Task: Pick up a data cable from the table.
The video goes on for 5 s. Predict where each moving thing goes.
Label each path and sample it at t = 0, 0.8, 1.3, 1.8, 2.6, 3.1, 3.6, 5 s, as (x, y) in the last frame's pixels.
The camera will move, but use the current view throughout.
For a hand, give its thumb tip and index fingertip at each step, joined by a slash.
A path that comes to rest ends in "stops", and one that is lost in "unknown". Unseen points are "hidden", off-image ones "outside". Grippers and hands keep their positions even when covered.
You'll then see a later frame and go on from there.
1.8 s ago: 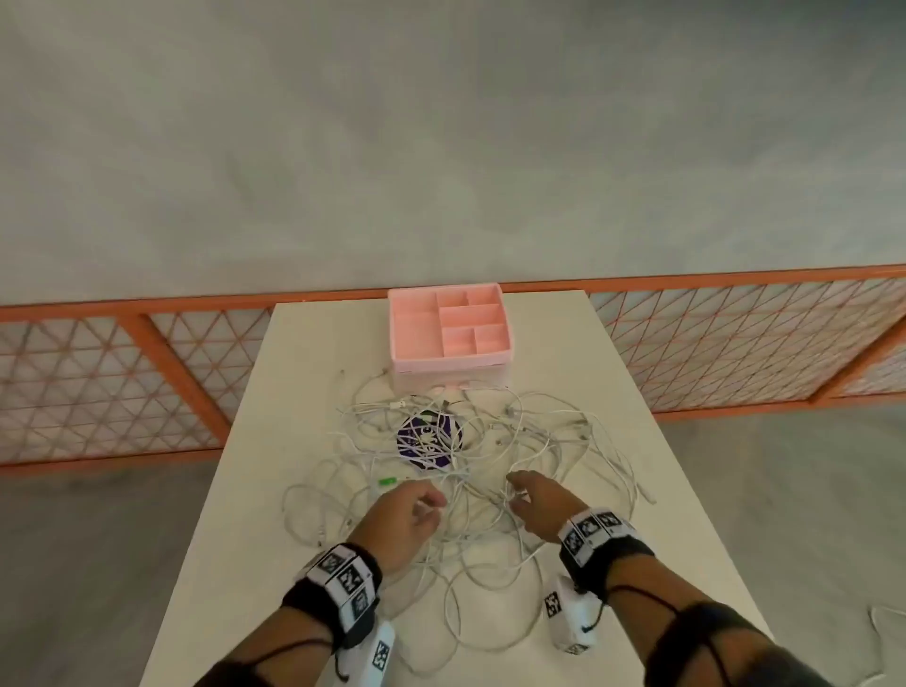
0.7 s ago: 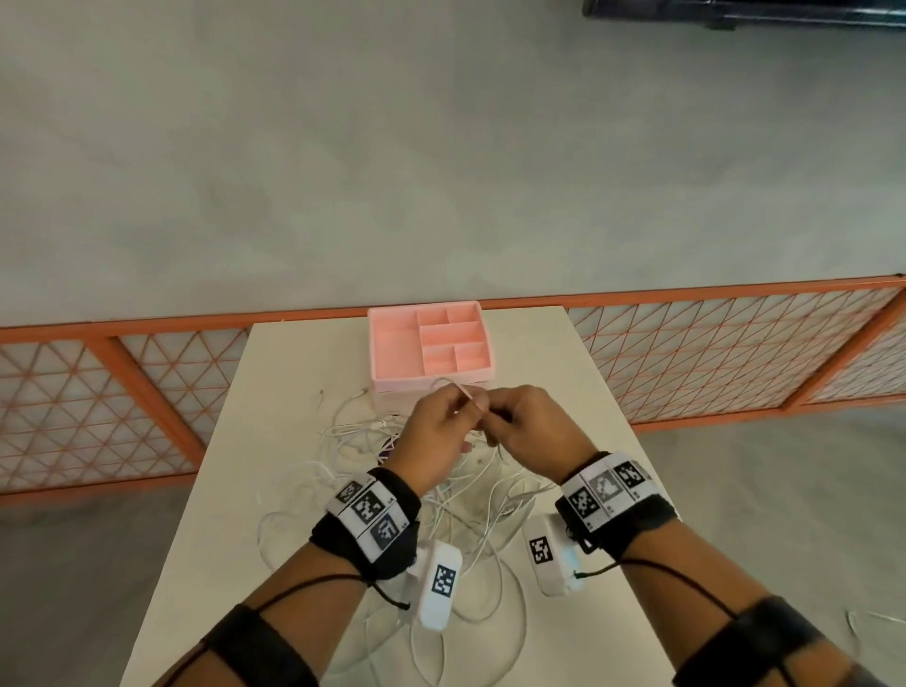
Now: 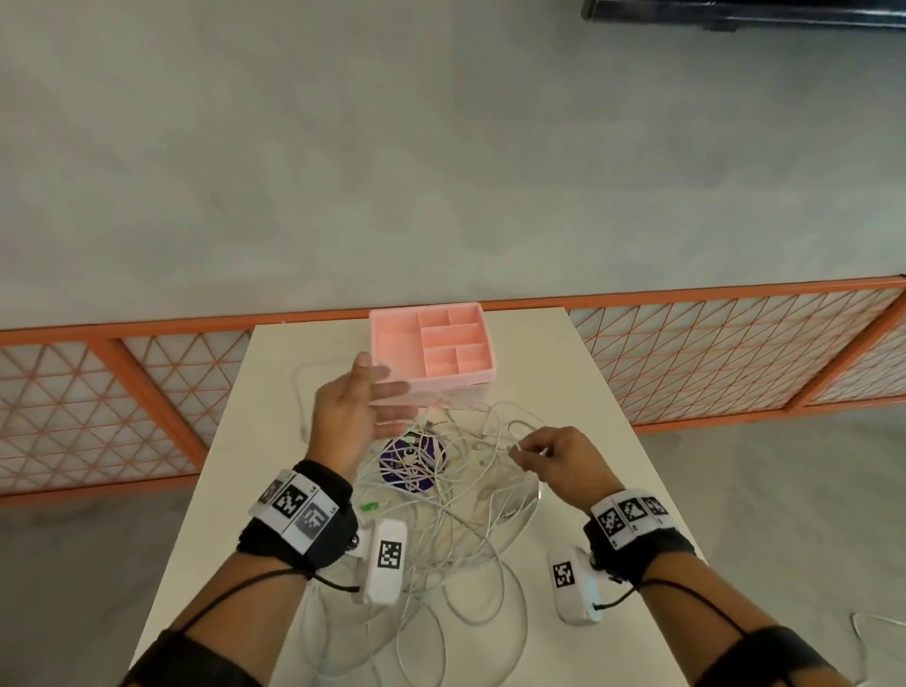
white data cable: (453, 432) (539, 390) (492, 416) (534, 368) (441, 461) (450, 468) (494, 483) (473, 571)
left hand: (365, 358)/(393, 373) (441, 522)/(425, 540) (499, 439)/(488, 406) (423, 457)/(442, 478) (440, 441)/(438, 442) (340, 393)/(359, 409) (379, 437)/(374, 473) (374, 494)/(381, 514)
right hand: (517, 455)/(519, 464) (629, 309)/(635, 328) (528, 369)/(535, 384) (657, 299)/(659, 312) (446, 459)/(442, 483) (532, 490)/(533, 511) (641, 451)/(633, 464) (573, 470)/(572, 480)

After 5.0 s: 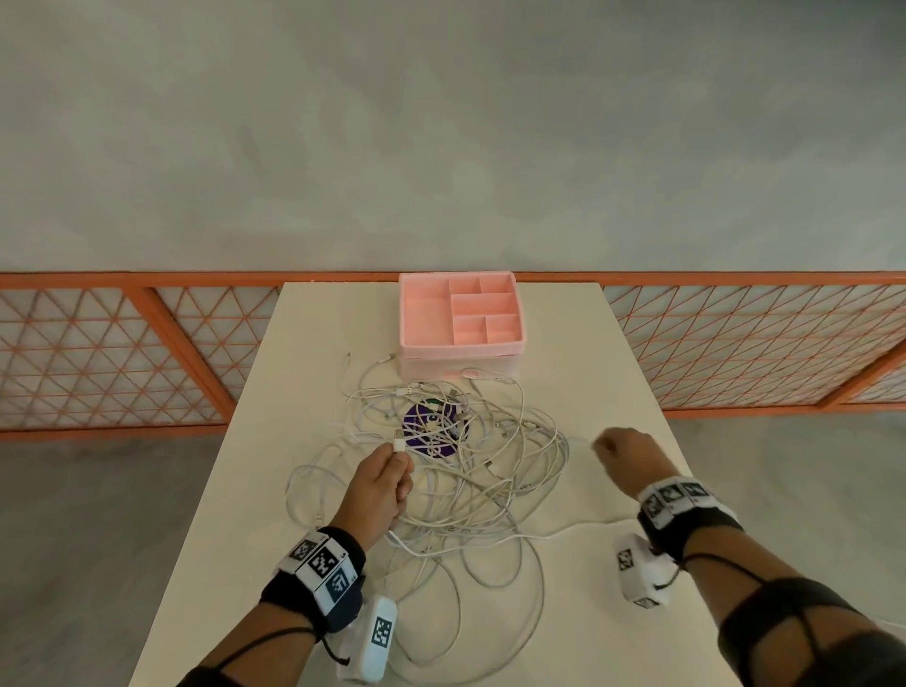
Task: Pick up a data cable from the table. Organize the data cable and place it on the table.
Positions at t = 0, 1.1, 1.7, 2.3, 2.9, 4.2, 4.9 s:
white data cable: (495, 538) (476, 515) (483, 522) (479, 517) (477, 517) stops
white data cable: hidden (458, 416) (448, 446) (465, 419) (486, 363) (469, 420) (474, 417)
left hand: (400, 456)/(407, 475) (430, 406)/(453, 418) (434, 407)/(458, 422) (413, 388)/(407, 413) (440, 408)/(450, 408) (465, 417)/(467, 425) (465, 434)/(466, 431)
right hand: (602, 449)/(599, 459) (470, 408)/(466, 397) (455, 465)/(451, 451) (497, 426)/(501, 429) (510, 365)/(517, 346) (479, 418)/(480, 433) (483, 415)/(474, 404)

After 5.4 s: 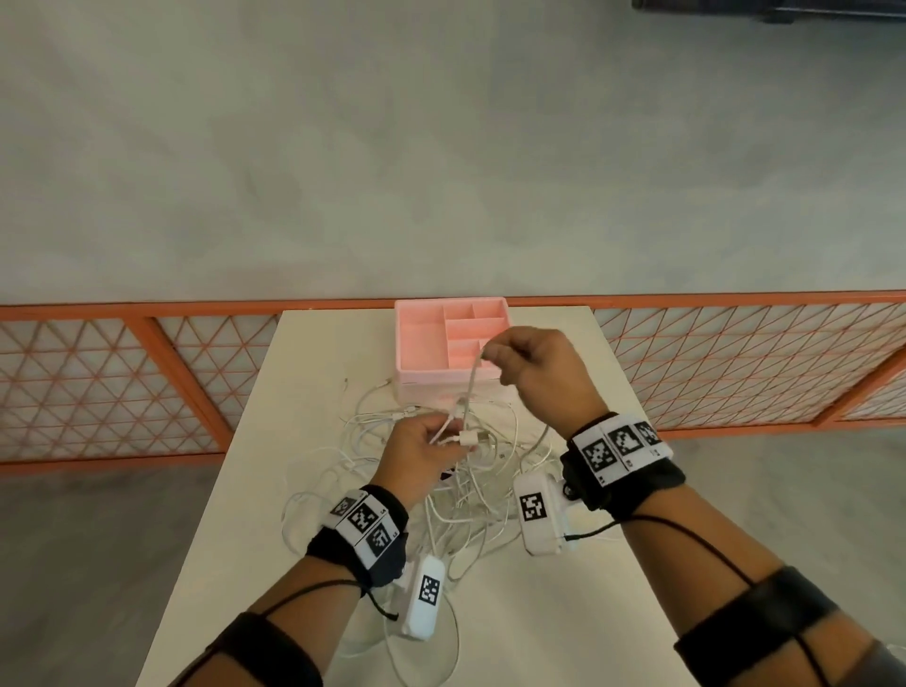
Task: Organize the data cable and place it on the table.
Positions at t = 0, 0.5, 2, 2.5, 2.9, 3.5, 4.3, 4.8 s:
white data cable: (460, 521) (485, 548) (503, 481) (521, 539) (559, 506) (499, 569) (449, 573) (444, 523)
white data cable: (477, 368) (557, 354) (510, 481) (528, 539) (566, 506) hidden hidden hidden
left hand: (471, 448)/(468, 434) (415, 445)/(427, 450) (392, 419)/(395, 434) (396, 428)/(386, 449) (380, 440)/(384, 458) (426, 450)/(427, 478) (439, 499)/(452, 516) (360, 453)/(375, 460)
right hand: (491, 346)/(484, 355) (608, 357)/(596, 361) (610, 454)/(621, 475) (722, 502)/(734, 524) (757, 460)/(788, 505) (628, 506)/(613, 491) (434, 482)/(428, 468) (488, 541)/(500, 564)

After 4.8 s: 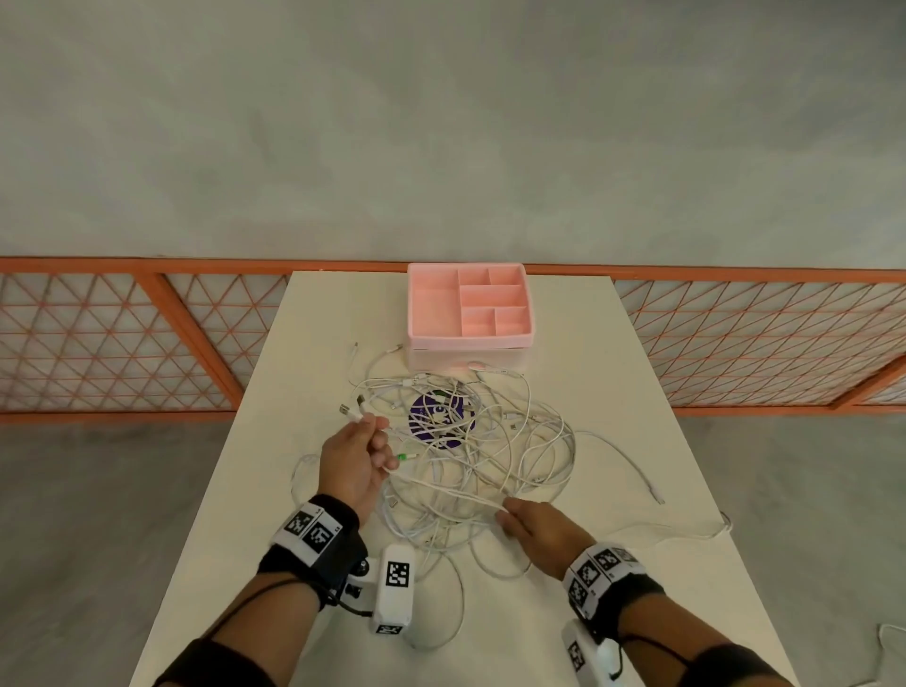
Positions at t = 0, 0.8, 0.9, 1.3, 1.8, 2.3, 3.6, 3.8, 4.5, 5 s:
white data cable: (453, 492) (460, 524) (454, 525) (456, 535) (465, 512) (466, 500) (469, 524) (469, 523) (497, 551) (505, 557)
white data cable: hidden hidden hidden (466, 401) (434, 445) (451, 460) (443, 380) (415, 388) (561, 391) (625, 454)
left hand: (369, 418)/(385, 426) (407, 446)/(421, 457) (410, 444)/(422, 455) (406, 439)/(418, 446) (409, 413)/(428, 417) (381, 391)/(393, 403) (477, 408)/(478, 423) (479, 406)/(487, 425) (441, 423)/(443, 450) (458, 447)/(459, 464)
right hand: (497, 511)/(508, 534) (528, 419)/(519, 424) (511, 413)/(507, 406) (477, 391)/(466, 404) (447, 462)/(445, 471) (479, 465)/(497, 476) (500, 397)/(486, 395) (491, 408)/(485, 430) (611, 343)/(603, 334) (713, 426)/(719, 422)

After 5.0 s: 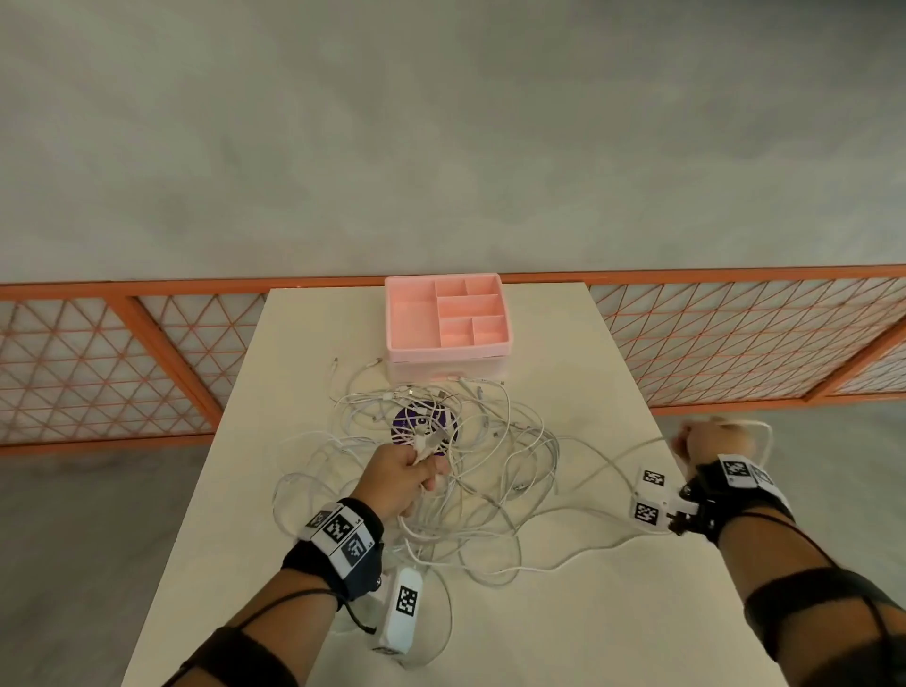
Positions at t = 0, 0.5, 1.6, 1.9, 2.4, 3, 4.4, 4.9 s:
white data cable: (488, 567) (487, 548) (553, 486) (520, 559) (466, 535) (458, 551) (434, 532) (415, 521)
white data cable: (602, 456) (551, 513) (560, 484) hidden hidden hidden hidden hidden
left hand: (438, 458)/(440, 475) (424, 402)/(434, 421) (388, 427)/(399, 450) (415, 444)/(424, 465) (457, 456)/(469, 467) (456, 505)/(470, 495) (396, 460)/(391, 466) (372, 439)/(387, 457)
right hand: (686, 424)/(690, 420) (528, 422)/(531, 415) (724, 427)/(746, 460) (669, 529)/(687, 526) (455, 422)/(450, 402) (450, 458)/(440, 474) (445, 436)/(445, 425) (456, 403)/(452, 410)

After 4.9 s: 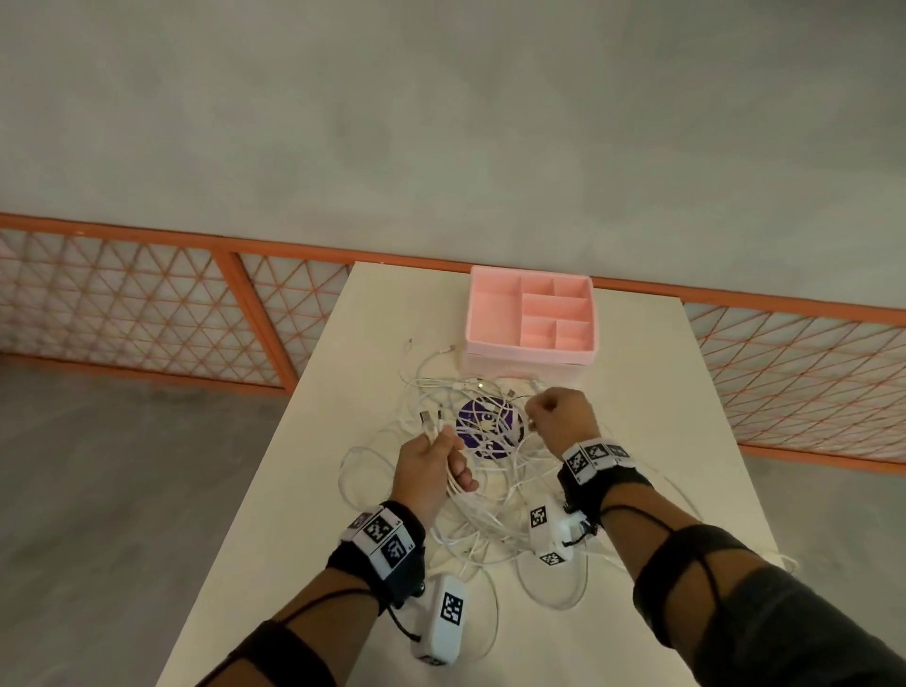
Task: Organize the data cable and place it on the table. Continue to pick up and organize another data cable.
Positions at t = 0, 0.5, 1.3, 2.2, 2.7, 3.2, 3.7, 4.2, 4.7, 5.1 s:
white data cable: (481, 521) (528, 484) (515, 483) (529, 525) (526, 532) (539, 533) (557, 558) (533, 540) (536, 565) (548, 566)
white data cable: (527, 421) (505, 416) (545, 495) (553, 450) (597, 385) (543, 428) (621, 323) (619, 385) (588, 383) (686, 340)
left hand: (448, 429)/(461, 451) (483, 392)/(508, 407) (445, 397)/(465, 402) (525, 409)/(527, 418) (523, 425)/(531, 435) (532, 416)/(538, 433) (541, 439)/(552, 444) (502, 416)/(501, 431) (522, 446)/(514, 463) (510, 430)/(520, 444)
right hand: (533, 407)/(528, 414) (518, 430)/(512, 417) (590, 518)/(627, 530) (558, 452)/(553, 451) (634, 380)/(629, 365) (542, 427)/(555, 451) (690, 258)/(664, 284) (637, 425)/(679, 372) (614, 366)/(605, 377) (783, 375)/(760, 370)

